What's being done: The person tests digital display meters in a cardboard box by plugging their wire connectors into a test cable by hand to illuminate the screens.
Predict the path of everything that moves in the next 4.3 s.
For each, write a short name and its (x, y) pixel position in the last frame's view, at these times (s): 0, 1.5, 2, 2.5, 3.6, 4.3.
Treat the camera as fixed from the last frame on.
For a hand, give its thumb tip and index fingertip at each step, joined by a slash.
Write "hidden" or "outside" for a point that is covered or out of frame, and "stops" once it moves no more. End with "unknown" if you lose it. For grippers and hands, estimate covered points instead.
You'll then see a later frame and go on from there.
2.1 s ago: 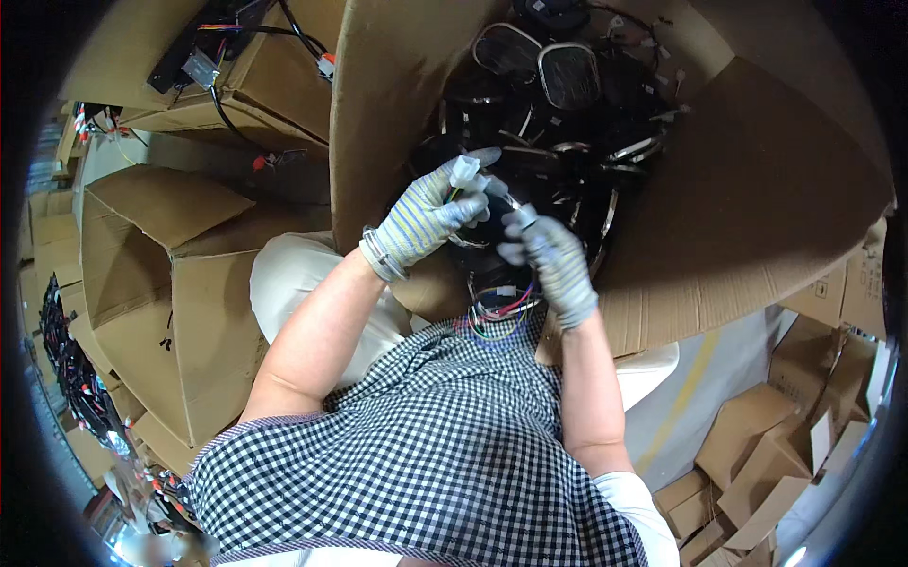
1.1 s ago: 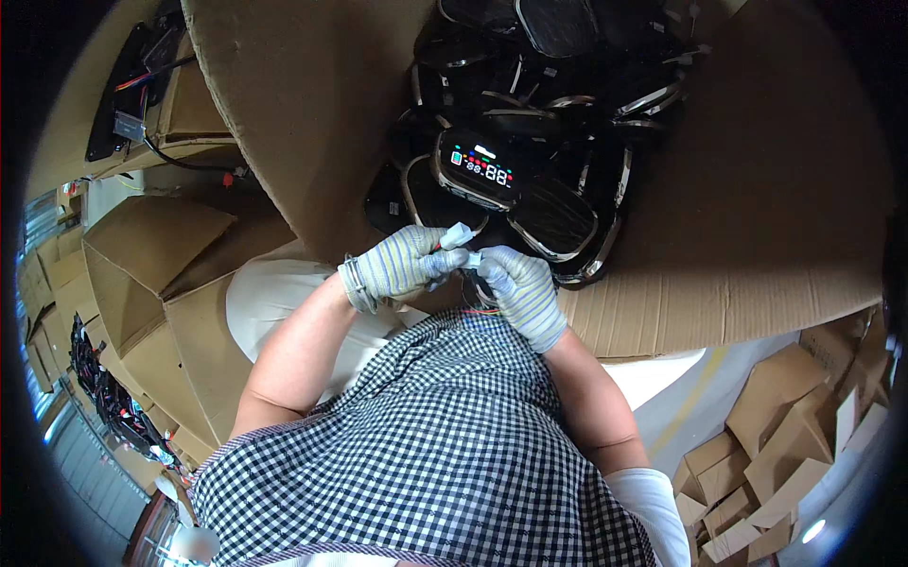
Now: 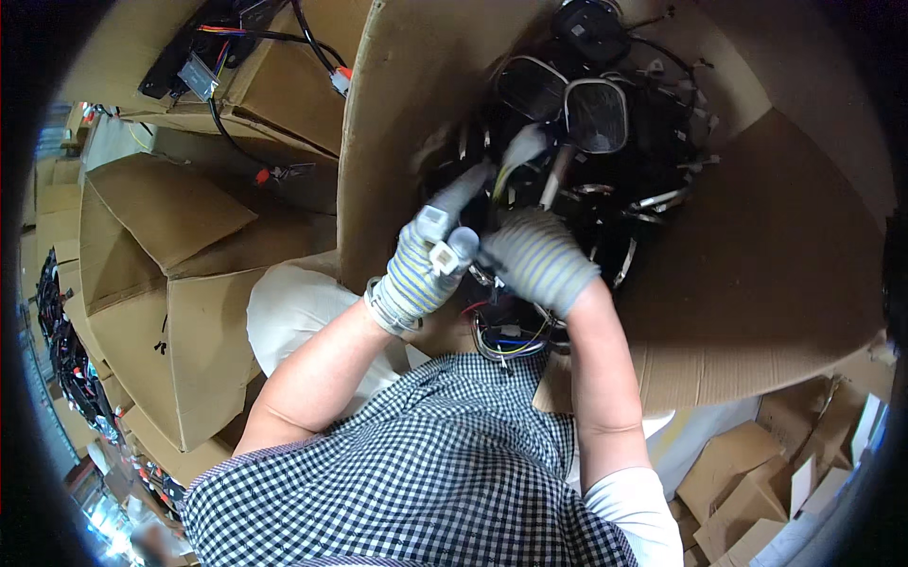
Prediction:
test cable with colored wires and white plug: (511, 340) (523, 341) hidden hidden (520, 376) (509, 361)
bunch of black display meters with white connectors: (475, 206) (504, 223) (485, 221) (449, 220) (522, 269) (519, 254)
left hand: (492, 234)/(479, 179) (485, 285)/(476, 278) (482, 273)/(499, 259) (488, 258)/(500, 242) (506, 340)/(533, 315) (487, 337)/(509, 321)
right hand: (493, 256)/(498, 245) (547, 263)/(533, 268) (630, 90)/(629, 78) (604, 202)/(608, 190) (549, 341)/(535, 349) (540, 303)/(533, 305)

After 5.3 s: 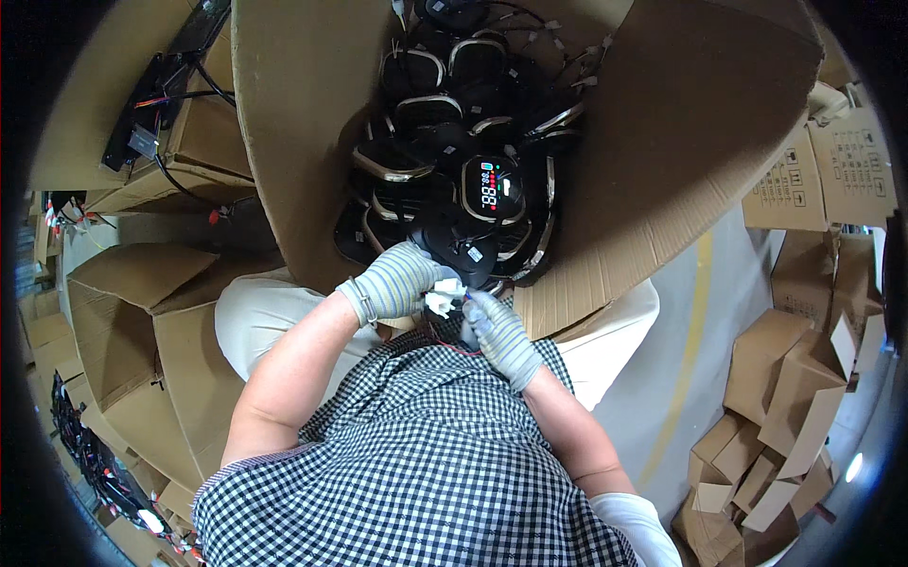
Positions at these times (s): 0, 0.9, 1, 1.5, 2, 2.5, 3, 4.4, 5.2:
test cable with colored wires and white plug: (461, 340) (498, 229) (506, 230) (481, 188) (453, 307) (463, 309) (480, 316) (436, 311) (473, 279)
bunch of black display meters with white connectors: (471, 220) (445, 205) (454, 202) (449, 193) (449, 194) (449, 207) (469, 203) (422, 196) (430, 202)
black display meter with chrome rim: hidden (457, 291) (457, 291) (457, 291) (457, 291) (457, 291) (457, 291) (497, 256) (549, 186)
left hand: (438, 299)/(455, 285) (444, 283)/(463, 268) (447, 282)/(466, 268) (453, 263)/(461, 232) (408, 192)/(417, 192) (430, 204)/(438, 190) (451, 278)/(465, 257) (425, 207)/(430, 196) (407, 186)/(419, 191)
right hand: (466, 305)/(460, 305) (511, 132)/(510, 127) (514, 139)/(516, 133) (497, 97)/(489, 98) (448, 232)/(450, 225) (486, 229)/(470, 229) (459, 268)/(459, 275) (529, 285)/(523, 277) (585, 252)/(585, 235)

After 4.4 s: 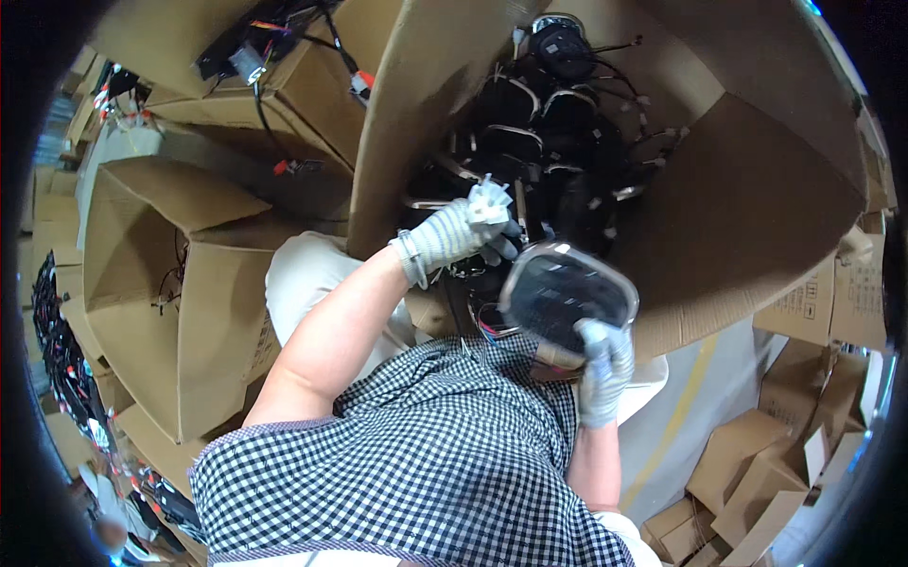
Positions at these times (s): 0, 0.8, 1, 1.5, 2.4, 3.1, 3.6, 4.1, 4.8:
test cable with colored wires and white plug: (494, 329) (535, 310) (517, 363) (503, 367) (505, 313) (512, 309) (504, 315) (525, 307) (521, 312)
bunch of black display meters with white connectors: (504, 220) (513, 229) (520, 228) (509, 231) (496, 245) (518, 232) (509, 214) stops
black display meter with chrome rim: (567, 298) (632, 254) (504, 310) (501, 315) (508, 305) stops
left hand: (504, 231)/(510, 222) (499, 208)/(504, 215) (499, 208)/(511, 200) (487, 176)/(496, 169) (504, 224)/(502, 205) (490, 225)/(503, 218) (481, 206)/(486, 197) (489, 225)/(491, 216) (498, 252)/(488, 255)
right hand: (584, 329)/(578, 321) (637, 315)/(639, 301) (540, 332)/(529, 328) (533, 312)/(529, 319) (540, 213)/(532, 210) (579, 245)/(572, 244) (517, 243)/(510, 235) (575, 243)/(552, 258) (554, 253)/(551, 248)

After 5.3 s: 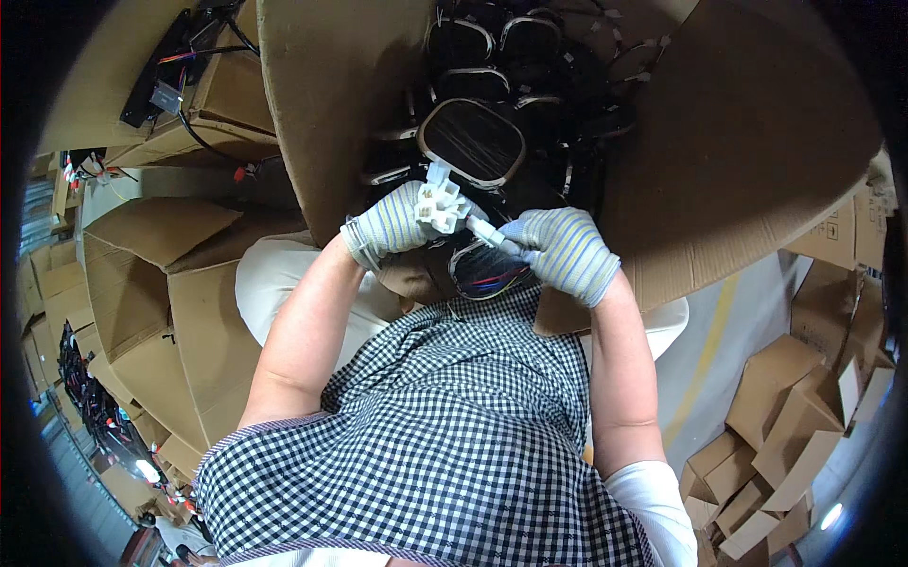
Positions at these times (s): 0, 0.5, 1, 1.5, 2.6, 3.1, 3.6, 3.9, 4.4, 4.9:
test cable with colored wires and white plug: (494, 281) (500, 289) (443, 326) (469, 298) (463, 253) (465, 253) (467, 252) (460, 282) (510, 312) (499, 325)
bunch of black display meters with white connectors: (468, 167) (467, 167) (393, 192) (147, 319) hidden hidden hidden hidden hidden hidden
bunch of black display meters with white connectors: hidden hidden hidden hidden hidden hidden (515, 87) (458, 103) (458, 200) (445, 277)
left hand: (453, 228)/(462, 219) (460, 211)/(463, 204) (339, 136)/(359, 160) unknown
right hand: (516, 245)/(505, 237) (508, 217)/(508, 223) (480, 359)/(467, 358) (474, 301)/(474, 311) (464, 233)/(459, 227) (455, 282)/(454, 278) (469, 249)/(467, 254) (475, 249)/(471, 260) (510, 301)/(508, 313) (500, 322)/(494, 328)

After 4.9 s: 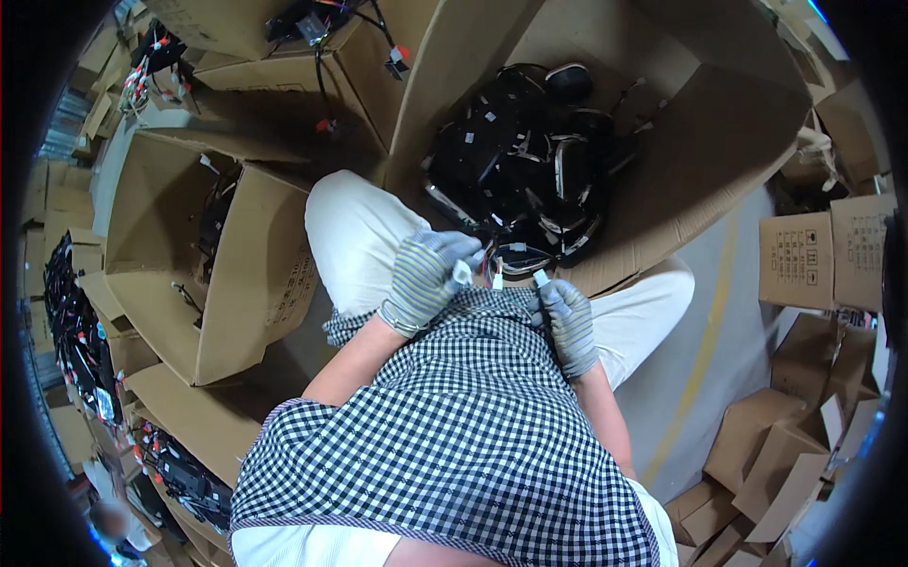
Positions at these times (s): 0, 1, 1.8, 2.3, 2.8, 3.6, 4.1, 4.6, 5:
test cable with colored wires and white plug: (542, 291) (505, 257) (475, 313) (506, 262) (510, 267) (497, 297) (499, 280) (520, 271) (471, 221)
bunch of black display meters with white connectors: (508, 234) (494, 216) (479, 239) (489, 232) (458, 236) (490, 225) (490, 222) (454, 199) (446, 188)
left hand: (466, 266)/(474, 244) (423, 254)/(418, 217) (455, 307)/(453, 304) (432, 300)/(437, 289) (459, 264)/(460, 240) (477, 293)/(475, 287) (469, 285)/(466, 276) (335, 240)/(371, 192) (345, 289)/(391, 280)
right hand: (544, 285)/(535, 295) (508, 240)/(493, 245) (469, 312)/(466, 314) (505, 230)/(512, 225) (529, 240)/(518, 240) (501, 299)/(496, 301) (500, 270)/(499, 276) (540, 228)/(534, 227) (468, 176)/(457, 174)

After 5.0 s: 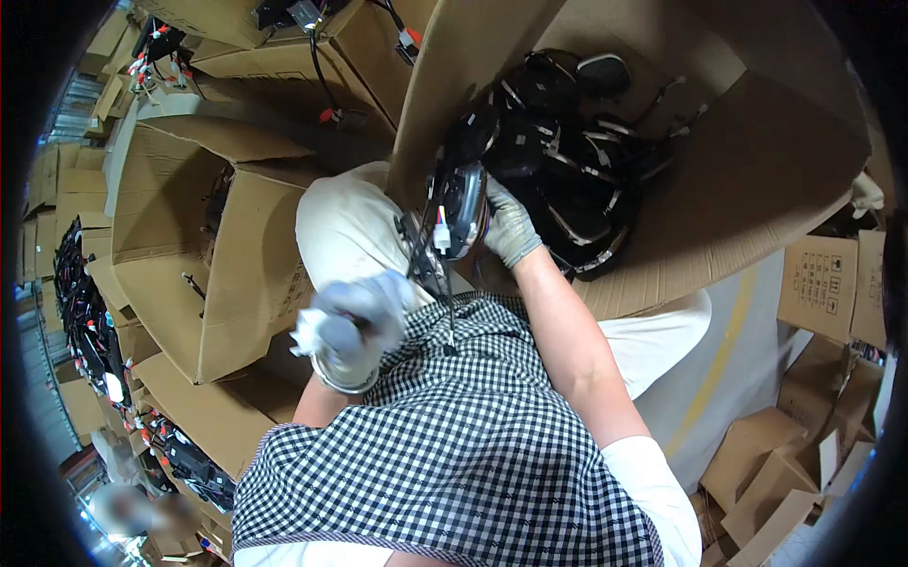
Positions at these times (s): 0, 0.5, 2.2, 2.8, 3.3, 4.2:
test cable with colored wires and white plug: (485, 227) (572, 253) (530, 304) (522, 315) (515, 304) (501, 276)
bunch of black display meters with white connectors: (448, 220) (480, 259) (469, 233) (471, 231) (468, 240) (484, 214)
left hand: (328, 339)/(381, 321) (478, 342)/(496, 332) (516, 305)/(540, 273) (500, 290)/(519, 264) (473, 298)/(495, 283) (325, 222)/(354, 146)
right hand: (485, 177)/(473, 174) (569, 141)/(573, 147) (559, 310)/(533, 305) (552, 288)/(531, 303) (523, 294)/(508, 309) (508, 216)/(499, 224)

